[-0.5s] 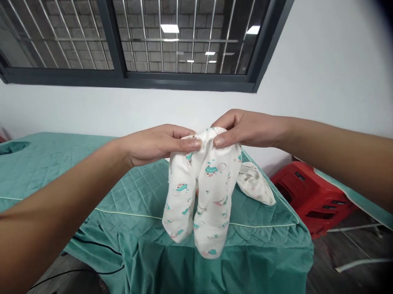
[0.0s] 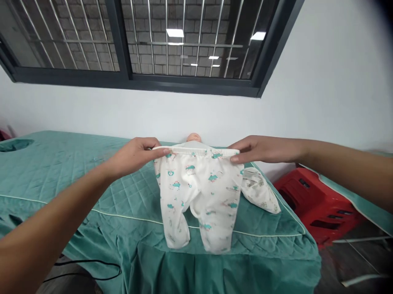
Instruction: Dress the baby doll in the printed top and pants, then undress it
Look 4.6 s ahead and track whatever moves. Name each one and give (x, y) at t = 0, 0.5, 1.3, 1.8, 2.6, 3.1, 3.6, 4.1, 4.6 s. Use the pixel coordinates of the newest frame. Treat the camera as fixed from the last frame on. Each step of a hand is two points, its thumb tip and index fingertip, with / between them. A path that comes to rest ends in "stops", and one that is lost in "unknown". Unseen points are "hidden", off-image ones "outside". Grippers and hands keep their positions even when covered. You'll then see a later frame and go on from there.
white baby pants with teal print: (198, 188) (171, 141) (159, 184) (170, 197) (170, 197) (170, 197) (170, 190) (195, 188) (202, 171)
baby doll with white cloth body: (194, 142) (194, 142) (194, 142) (194, 155) (148, 145) (142, 147) (134, 149) stops
white baby top with teal print: (215, 163) (215, 163) (215, 163) (215, 163) (215, 163) (215, 163) (196, 160) (196, 168) (207, 190)
left hand: (171, 149)/(162, 159) (178, 103)/(177, 97) (166, 154)/(158, 154) unknown
right hand: (232, 161)/(225, 164) (172, 115)/(175, 113) (200, 143)/(204, 146) (197, 139)/(206, 136) (150, 132)/(151, 134) (155, 135)/(159, 138) (195, 147)/(197, 149) (203, 167)/(200, 167) (206, 176)/(204, 167)

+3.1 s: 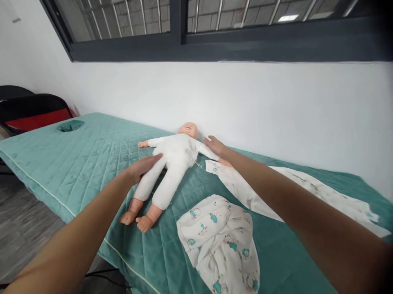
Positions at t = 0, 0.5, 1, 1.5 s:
white baby pants with teal print: (221, 242) (220, 233) (278, 263) (316, 251)
baby doll with white cloth body: (187, 158) (175, 159) stops
white baby top with teal print: (276, 189) (336, 243) hidden hidden
right hand: (204, 138)/(207, 140) (278, 172)/(278, 175) outside/(344, 268) outside/(377, 288)

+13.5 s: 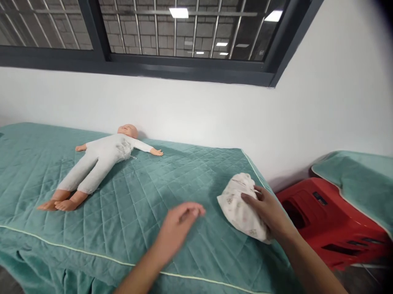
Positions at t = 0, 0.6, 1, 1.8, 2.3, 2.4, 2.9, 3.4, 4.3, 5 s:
cream baby top with faint print: (243, 207) (183, 179) (184, 183) (186, 185) (187, 186) (187, 186) (188, 186) (188, 186) (187, 186) (187, 177)
crumpled cream baby pants: hidden hidden hidden (261, 205) (271, 195) (265, 207) (257, 195) (250, 186) (255, 189) (255, 189)
left hand: (201, 212)/(206, 211) (170, 175)/(175, 170) (162, 175)/(169, 169) (164, 180)/(165, 174) (164, 180)/(165, 174) (165, 181)/(165, 175) (165, 181)/(166, 175) (165, 181)/(167, 176) (165, 180)/(165, 173) (182, 154)/(184, 140)
right hand: (244, 192)/(248, 186) (183, 197)/(177, 186) (209, 177)/(209, 179) (220, 192)/(221, 182) (264, 181)/(266, 180) (259, 201)/(260, 194) (255, 207)/(259, 189) (246, 192)/(249, 180) (221, 208)/(221, 191) (180, 164)/(180, 177)

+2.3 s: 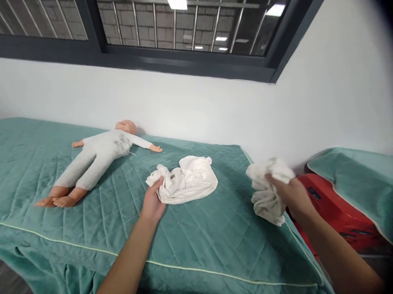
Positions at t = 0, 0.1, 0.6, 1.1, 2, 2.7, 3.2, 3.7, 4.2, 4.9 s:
cream baby top with faint print: (187, 181) (187, 182) (188, 182) (188, 182) (187, 181) (189, 173) (210, 170) (227, 195) (195, 171) (188, 196)
crumpled cream baby pants: (269, 190) (262, 202) (255, 190) (248, 182) (253, 184) stops
left hand: (164, 176)/(165, 170) (165, 177)/(165, 171) (165, 177)/(166, 171) (165, 176)/(166, 172) (165, 176)/(165, 169) (184, 149)/(186, 135) (182, 163)/(192, 146) (224, 146)/(237, 148) (145, 147)/(156, 138) (160, 170)/(161, 168)
right hand: (262, 177)/(264, 175) (257, 196)/(258, 189) (253, 202)/(257, 184) (245, 187)/(248, 175) (221, 203)/(221, 186) (181, 160)/(181, 173) (210, 168)/(206, 162) (255, 141)/(260, 129) (247, 151)/(233, 144) (215, 170)/(209, 163)

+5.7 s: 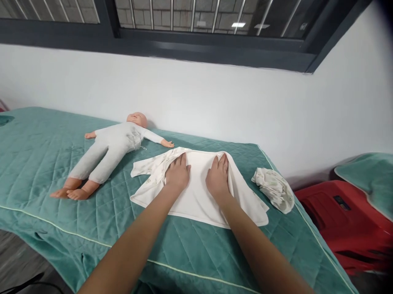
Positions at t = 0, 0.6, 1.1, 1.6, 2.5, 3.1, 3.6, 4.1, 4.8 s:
cream baby top with faint print: (198, 188) (198, 181) (199, 181) (197, 181) (196, 178) (199, 177) (202, 179) stops
left hand: (189, 164)/(184, 153) (192, 157)/(185, 151) (190, 155)/(185, 151) (190, 159)/(183, 153) (147, 168)/(143, 161) (145, 150)/(142, 143) (161, 162)/(163, 159) (165, 177)/(163, 177) (175, 200)/(189, 189)
right hand: (213, 170)/(217, 157) (206, 160)/(214, 153) (207, 161)/(214, 154) (194, 163)/(200, 156) (187, 183)/(192, 170) (185, 155)/(186, 149) (191, 160)/(189, 151) (192, 158)/(189, 151) (190, 158)/(195, 151)

